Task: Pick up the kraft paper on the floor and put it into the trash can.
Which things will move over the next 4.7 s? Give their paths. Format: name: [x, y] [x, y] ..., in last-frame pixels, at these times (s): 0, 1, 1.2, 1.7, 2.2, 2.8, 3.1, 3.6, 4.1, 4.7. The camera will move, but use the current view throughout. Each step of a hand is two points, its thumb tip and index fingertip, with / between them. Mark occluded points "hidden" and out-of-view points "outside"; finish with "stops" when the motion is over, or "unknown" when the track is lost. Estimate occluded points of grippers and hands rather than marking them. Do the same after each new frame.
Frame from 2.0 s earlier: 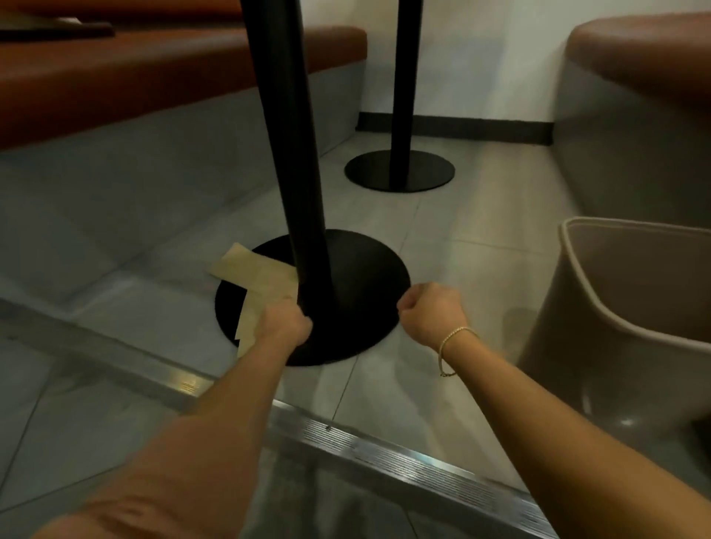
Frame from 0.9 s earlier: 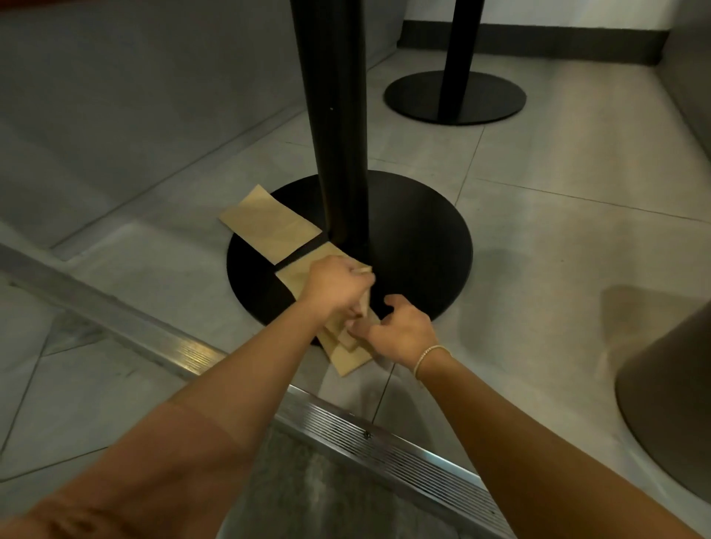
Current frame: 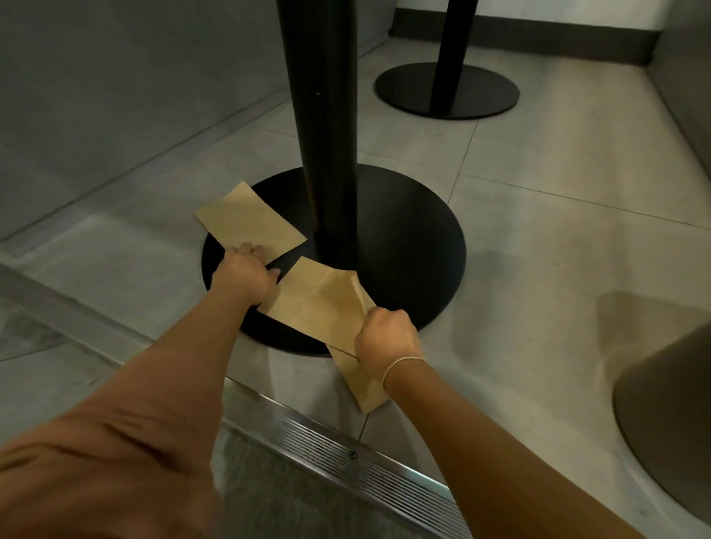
kraft paper envelope: [250, 223] [208, 328] [252, 263] hidden hidden hidden hidden hidden hidden hidden
kraft paper envelope: [320, 304] [392, 319] [459, 330] hidden hidden hidden hidden hidden hidden hidden
kraft paper envelope: [361, 380] [361, 380] [361, 380] [361, 380] [361, 380] [361, 380] [369, 343] [365, 346] [368, 341] [480, 375]
left hand: [275, 262]/[253, 250] [246, 339]/[231, 329] [240, 287]/[231, 285] unknown
right hand: [370, 325]/[370, 323] [439, 308]/[424, 334] [521, 298]/[517, 332] unknown

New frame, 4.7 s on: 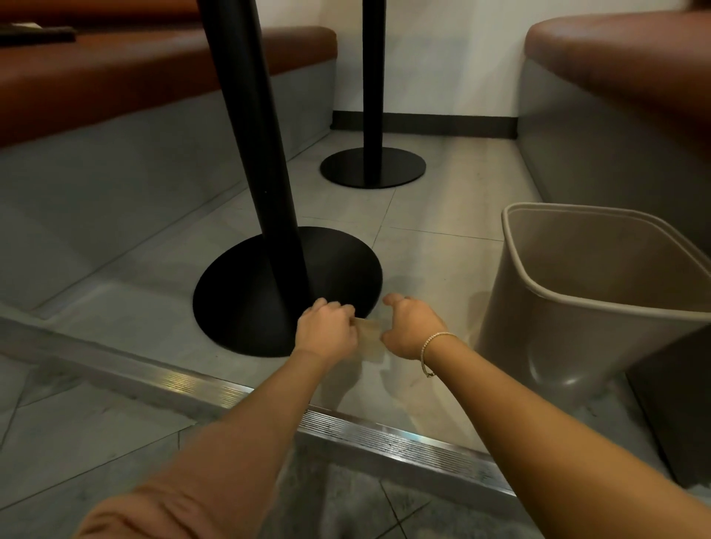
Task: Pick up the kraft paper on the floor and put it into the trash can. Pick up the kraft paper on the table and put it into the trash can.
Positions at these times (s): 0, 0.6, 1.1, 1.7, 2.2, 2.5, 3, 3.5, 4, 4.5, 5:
kraft paper envelope: [367, 337] [423, 224] [591, 167] [707, 183] [707, 183] [707, 183] hidden hidden hidden hidden hidden
left hand: [352, 315]/[350, 312] [398, 201]/[386, 167] [443, 237]/[440, 230] [553, 178]/[537, 176] outside outside unknown
right hand: [387, 331]/[384, 293] [462, 214]/[444, 220] [652, 169]/[618, 175] outside unknown

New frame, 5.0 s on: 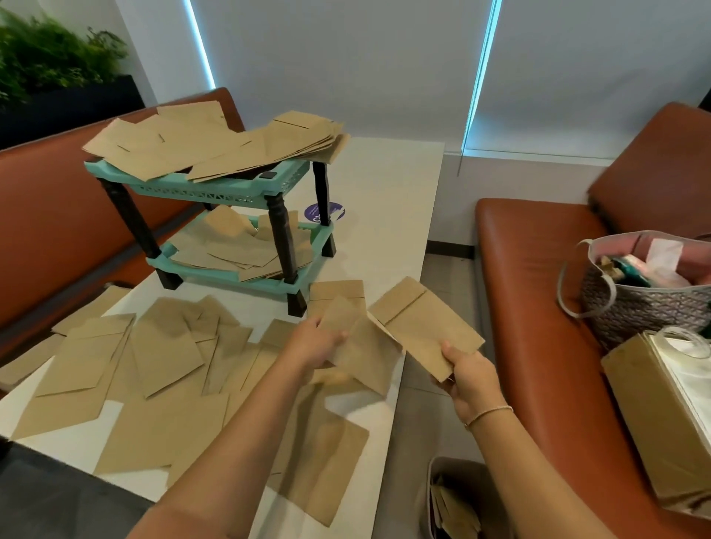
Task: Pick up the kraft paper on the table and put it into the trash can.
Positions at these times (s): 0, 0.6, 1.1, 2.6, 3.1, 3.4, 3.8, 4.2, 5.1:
kraft paper envelope: [427, 328] [503, 370] [503, 465] hidden hidden hidden hidden hidden hidden
kraft paper envelope: [361, 343] [473, 398] [515, 490] hidden hidden hidden hidden hidden hidden
kraft paper envelope: [338, 349] [338, 349] [338, 349] [339, 337] [336, 296] [375, 315] [416, 290] [442, 299] [522, 507]
kraft paper envelope: [336, 293] [336, 293] [336, 293] [336, 293] [327, 269] [323, 282] [343, 303] [359, 299] [515, 413]
left hand: [347, 330]/[341, 321] [432, 366]/[413, 358] [455, 403]/[443, 397] [366, 359]/[352, 349] [367, 296]/[365, 302] [391, 281]/[390, 296] [366, 340]/[347, 320] [365, 325]/[370, 325] [484, 394]/[483, 408]
right hand: [440, 343]/[441, 340] [519, 404]/[517, 397] [525, 474]/[512, 474] [372, 357]/[372, 356] [366, 350]/[350, 315] [401, 331]/[386, 323] [452, 304]/[441, 302] [479, 316]/[465, 313] [540, 485]/[527, 479]

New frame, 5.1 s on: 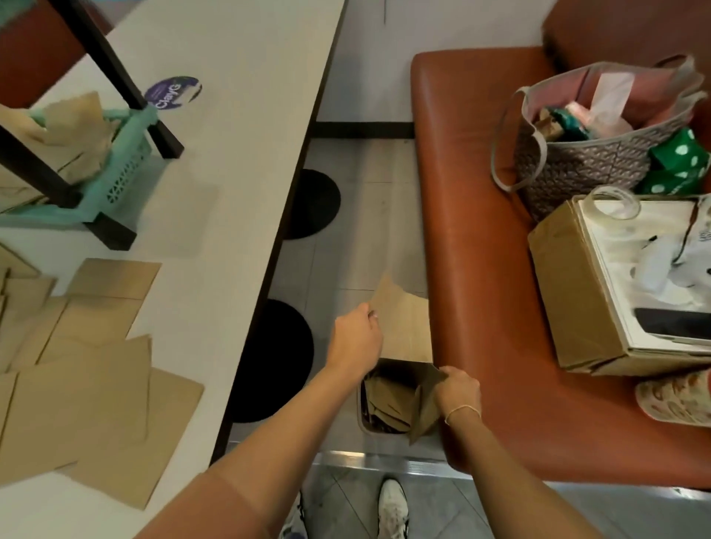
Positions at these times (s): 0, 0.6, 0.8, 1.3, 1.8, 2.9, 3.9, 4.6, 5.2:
kraft paper envelope: [402, 322] [376, 361] [386, 358] [415, 396] [387, 404] hidden hidden hidden hidden
kraft paper envelope: [142, 440] [142, 440] [142, 440] [142, 440] [142, 440] [121, 459] [290, 259] [425, 407] hidden
kraft paper envelope: [69, 409] [69, 409] [69, 409] [69, 409] [69, 409] [103, 403] [192, 251] [347, 325] [366, 350]
left hand: [371, 305]/[373, 319] [358, 345]/[361, 352] [378, 363]/[384, 364] [393, 410]/[381, 395] [369, 368]/[359, 350] [128, 399]/[121, 345] [123, 166]/[114, 113] [322, 307]/[336, 301] [351, 351]/[362, 338]
right hand: [443, 379]/[434, 374] [399, 392]/[396, 361] [390, 365]/[374, 367] [433, 390]/[425, 388] [414, 380]/[409, 372] [155, 421]/[182, 340] [365, 201]/[361, 186] [446, 373]/[430, 368] [381, 355]/[389, 356]

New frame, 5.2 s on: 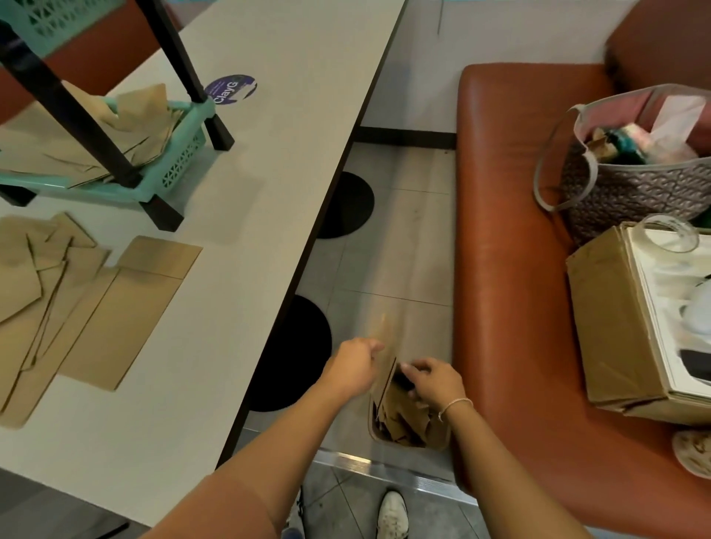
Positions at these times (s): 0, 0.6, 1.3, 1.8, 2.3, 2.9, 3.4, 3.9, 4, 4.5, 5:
kraft paper envelope: [386, 356] [414, 411] [400, 417] hidden hidden hidden hidden hidden hidden hidden hidden
kraft paper envelope: [131, 311] [131, 311] [131, 311] [131, 311] [133, 290] [200, 302] [223, 304] [243, 299] [248, 297] [249, 267] [410, 339]
kraft paper envelope: [69, 295] [69, 295] [69, 295] [69, 295] [69, 295] [92, 282] [164, 277] [174, 278] [175, 277] [172, 224] [367, 227]
long kraft paper envelope: [56, 350] [56, 350] [56, 350] [56, 350] [56, 350] [61, 343] [128, 361] [145, 359] [149, 361] [161, 346] [161, 346]
left hand: [370, 354]/[383, 343] [399, 409]/[403, 392] [371, 383]/[371, 369] [280, 277]/[288, 254] [173, 311]/[154, 300] [143, 301]/[137, 279] [180, 304]/[162, 263] [184, 305]/[143, 261] [185, 303]/[146, 262] [155, 226]/[161, 233] [352, 252]/[345, 253]
right hand: [400, 363]/[407, 365] [445, 405]/[434, 403] [441, 427]/[433, 426] [331, 283]/[323, 278] [206, 291]/[210, 274] [205, 303]/[271, 273] [247, 313]/[269, 313] [281, 305]/[277, 309] [288, 296]/[287, 296] [278, 296]/[299, 262] [457, 335]/[443, 315]

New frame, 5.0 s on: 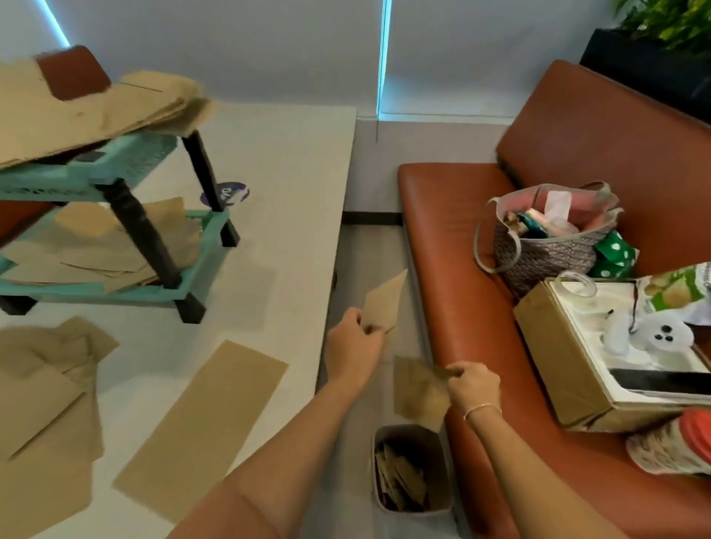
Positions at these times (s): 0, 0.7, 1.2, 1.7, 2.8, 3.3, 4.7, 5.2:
kraft paper envelope: [422, 391] [428, 459] hidden hidden hidden hidden hidden hidden
kraft paper envelope: [384, 302] [390, 379] [400, 423] [408, 462] hidden hidden hidden hidden
long kraft paper envelope: [202, 431] [202, 431] [202, 431] [202, 431] [194, 438] [195, 433] [427, 443] hidden
kraft paper envelope: [31, 406] [31, 406] [31, 406] [31, 406] [11, 381] [21, 377] [378, 365] [404, 384]
left hand: [376, 324]/[370, 325] [371, 383]/[379, 386] [385, 414]/[385, 400] [382, 401]/[373, 385] [47, 434]/[40, 415] outside/[17, 420] [364, 371]/[369, 377] [378, 378]/[380, 377]
right hand: [459, 382]/[442, 367] [432, 438]/[431, 425] [419, 420]/[405, 420] [438, 442]/[426, 431] [232, 381]/[258, 352] [235, 415]/[267, 383] [442, 442]/[429, 430] [419, 395]/[419, 389]

